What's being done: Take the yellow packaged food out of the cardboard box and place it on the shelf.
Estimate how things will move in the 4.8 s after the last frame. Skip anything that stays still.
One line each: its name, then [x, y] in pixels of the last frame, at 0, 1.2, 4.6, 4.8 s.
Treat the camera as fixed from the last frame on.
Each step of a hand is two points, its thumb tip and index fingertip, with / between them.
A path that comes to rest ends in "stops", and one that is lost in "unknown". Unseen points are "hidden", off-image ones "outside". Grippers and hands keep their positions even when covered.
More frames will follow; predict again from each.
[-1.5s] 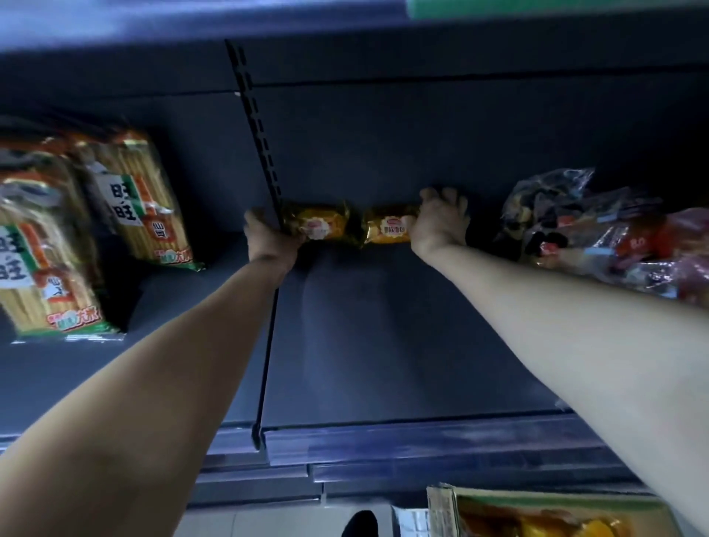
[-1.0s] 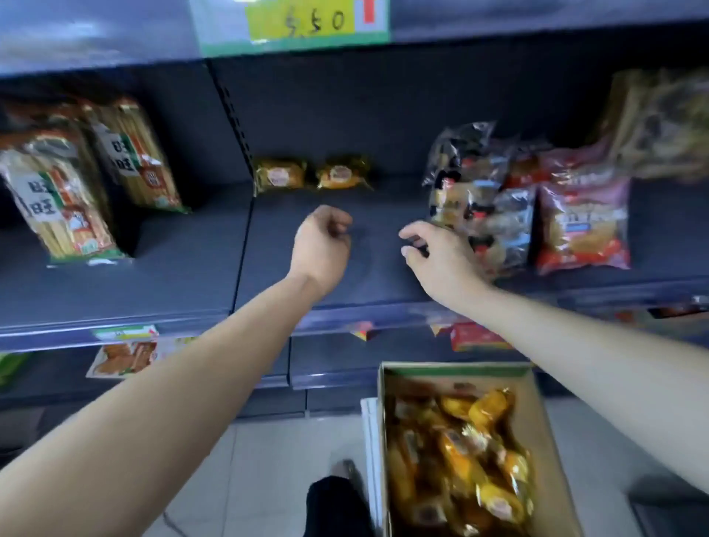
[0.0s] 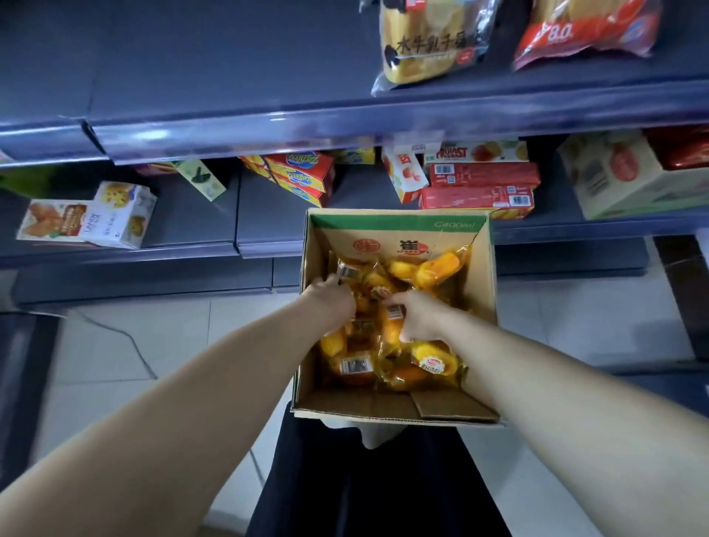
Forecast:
yellow wrapped bread: [352, 301] outside hidden hidden
yellow wrapped bread: [392, 321] outside hidden hidden
left hand: [331, 320]/[342, 304] outside [349, 308]/[349, 287] [356, 306]/[351, 294]
right hand: [410, 329]/[380, 299] outside [429, 299]/[415, 258] [408, 288]/[420, 262]

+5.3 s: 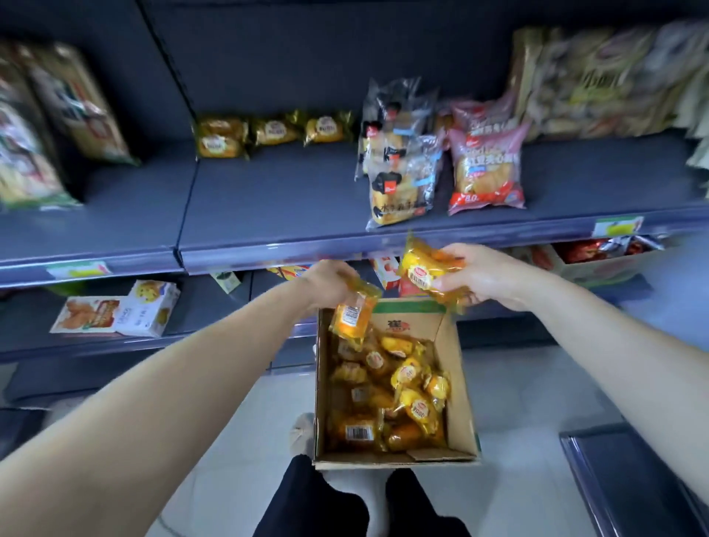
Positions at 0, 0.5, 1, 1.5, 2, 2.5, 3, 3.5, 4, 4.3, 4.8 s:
yellow wrapped bread: [354, 311] [286, 168] [216, 160] [197, 157] [205, 158] [214, 157] [206, 159] stops
yellow wrapped bread: [430, 272] [391, 136] [310, 132] [277, 143] stops
yellow wrapped bread: [374, 357] [374, 357] [374, 357] [374, 357] [374, 357] [374, 357] [374, 357] [373, 355] [375, 353] [374, 294] [260, 171]
yellow wrapped bread: [408, 373] [408, 373] [408, 373] [408, 373] [408, 373] [408, 373] [408, 373] [406, 374] [406, 373] [429, 304] [358, 137]
left hand: [362, 304]/[359, 281] [263, 173]/[272, 139] [213, 175]/[201, 145] [188, 180]/[180, 148] [197, 178]/[191, 149] [207, 164]/[191, 155] [342, 281]/[356, 275] [368, 347]/[358, 330] [375, 349]/[364, 333] [368, 293]/[369, 281] [261, 178]/[250, 168]
right hand: [429, 288]/[425, 257] [391, 154]/[392, 123] [308, 130]/[327, 113] [275, 139]/[291, 128] [287, 138]/[303, 106] [281, 142]/[278, 120] [374, 264]/[366, 256] [408, 365]/[415, 347] [400, 362]/[413, 350] [423, 296]/[434, 286] [363, 123]/[368, 103]

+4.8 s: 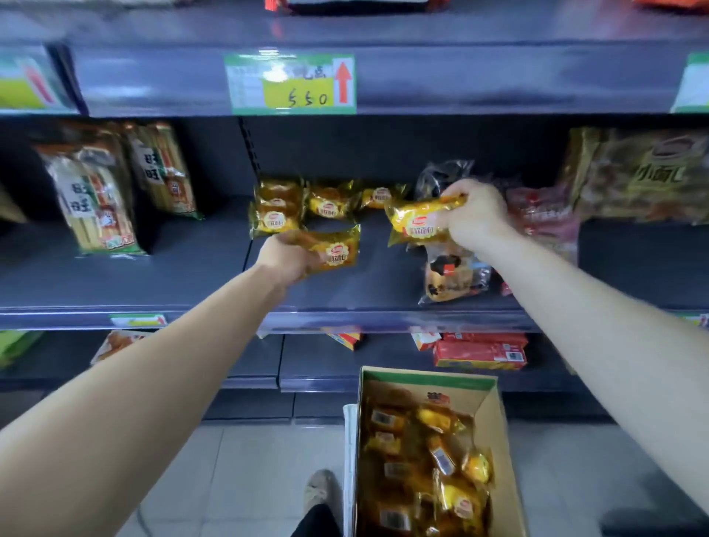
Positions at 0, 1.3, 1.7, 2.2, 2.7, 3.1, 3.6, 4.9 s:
yellow wrapped bread: [329, 250] [326, 218] [328, 222] [334, 241] [333, 238] [330, 222] stops
yellow wrapped bread: [422, 221] [381, 208] [386, 208] stops
left hand: [329, 256]/[320, 247] [315, 218]/[287, 193] [313, 226]/[285, 203] [386, 321]/[393, 318] [303, 247]/[312, 227] [308, 211]/[292, 198] [313, 215]/[291, 202] [380, 427]/[380, 427]
right hand: [434, 215]/[439, 195] [392, 197]/[390, 188] [390, 226]/[382, 222] [446, 363]/[432, 356] [411, 325]/[398, 323] [391, 320]/[379, 320] [415, 342]/[403, 338] [441, 423]/[446, 422]

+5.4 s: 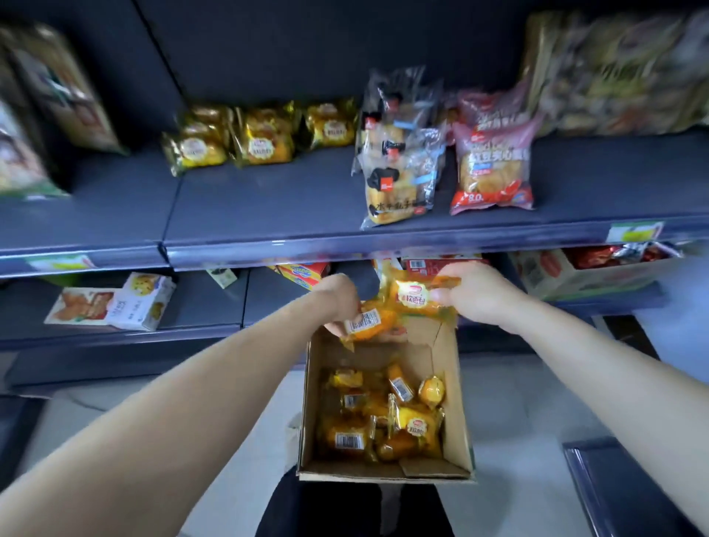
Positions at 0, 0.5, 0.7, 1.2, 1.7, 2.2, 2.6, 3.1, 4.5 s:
yellow wrapped bread: [369, 321] [254, 175] [220, 160] [236, 177] [237, 169] [188, 164] stops
yellow wrapped bread: [418, 293] [340, 110] [326, 125] [319, 143] stops
yellow wrapped bread: [347, 379] [347, 379] [347, 379] [347, 379] [347, 379] [347, 379] [347, 379] [347, 379] [366, 336]
yellow wrapped bread: [400, 384] [400, 384] [400, 384] [400, 384] [400, 384] [400, 384] [400, 384] [400, 384] [407, 331]
left hand: [357, 309]/[358, 307] [227, 197]/[227, 177] [198, 150]/[198, 151] [207, 171]/[202, 165] [217, 172]/[206, 155] [173, 176]/[153, 170] [182, 183]/[146, 183] [329, 254]/[337, 251] [368, 330]/[370, 327]
right hand: [425, 290]/[428, 287] [356, 100]/[362, 85] [344, 114]/[355, 112] [339, 114]/[346, 119] [344, 115]/[343, 122] [301, 125]/[296, 113] [258, 140]/[251, 135] [348, 249]/[350, 259] [405, 308]/[416, 314]

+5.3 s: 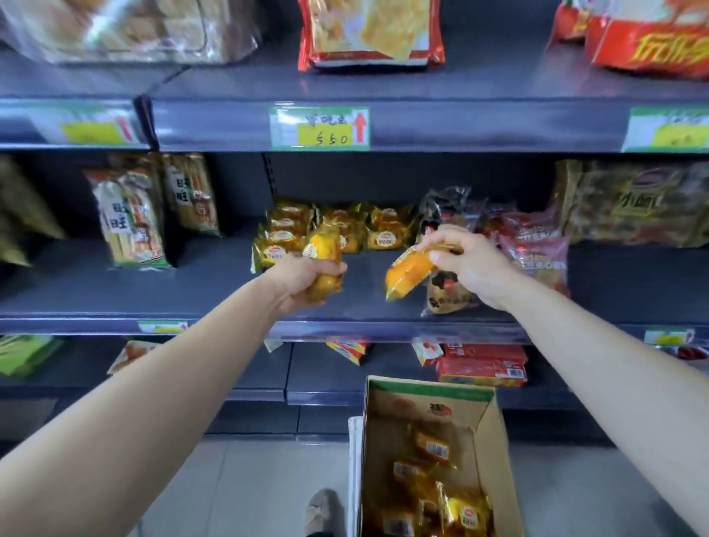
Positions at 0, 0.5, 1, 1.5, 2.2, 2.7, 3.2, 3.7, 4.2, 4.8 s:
yellow wrapped bread: [323, 261] [298, 273] [264, 256] [247, 268] [265, 263] [266, 272] [276, 270] [257, 258] [291, 268] [272, 268]
yellow wrapped bread: [411, 270] [376, 268] [351, 250] [335, 253] [334, 247] [331, 251] stops
left hand: [348, 269]/[334, 265] [295, 265]/[298, 262] [269, 256]/[260, 245] [244, 262]/[245, 257] [260, 260]/[245, 242] [256, 267]/[248, 257] [265, 273]/[256, 260] [262, 244]/[254, 224] [283, 264]/[299, 246] [362, 314]/[379, 311]
right hand: [430, 256]/[416, 253] [371, 267]/[378, 234] [346, 245]/[341, 223] [329, 247]/[315, 230] [344, 255]/[352, 240] [345, 254]/[356, 246] [351, 241]/[356, 223] [347, 240]/[348, 226] [352, 252]/[350, 242] [414, 330]/[406, 325]

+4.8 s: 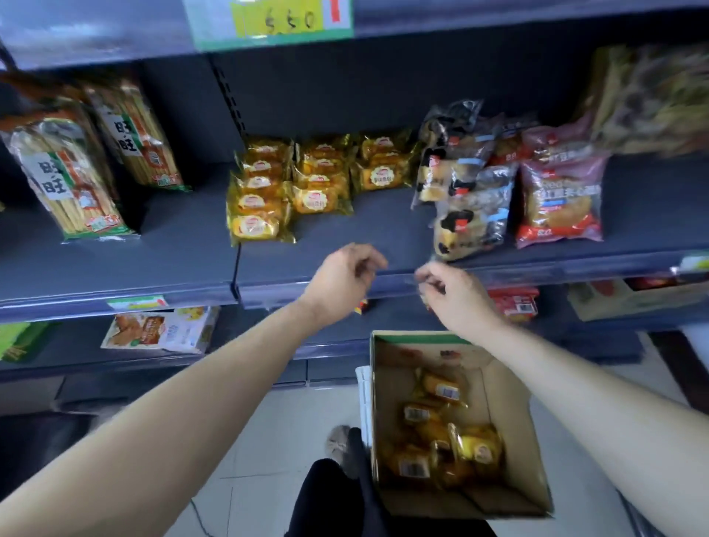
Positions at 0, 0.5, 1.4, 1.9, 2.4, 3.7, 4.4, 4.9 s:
yellow wrapped bread: [434, 434] [448, 435] [452, 370] [404, 266] [319, 226] [310, 205] [379, 197] [383, 199]
yellow wrapped bread: [477, 447] [477, 447] [499, 372] [487, 246] [420, 222] [370, 183] [379, 187] [379, 187]
left hand: [361, 271]/[380, 265] [436, 433]/[438, 422] [414, 348]/[415, 354] [354, 240]/[354, 235] [282, 226]/[284, 218] [285, 210]/[289, 211] [351, 199]/[357, 200] [337, 207]/[333, 200]
right hand: [422, 283]/[413, 278] [482, 417]/[472, 411] [497, 366]/[503, 363] [510, 274]/[491, 236] [460, 201]/[420, 215] [370, 186]/[357, 167] [407, 152]/[394, 152] [429, 220]/[410, 224]

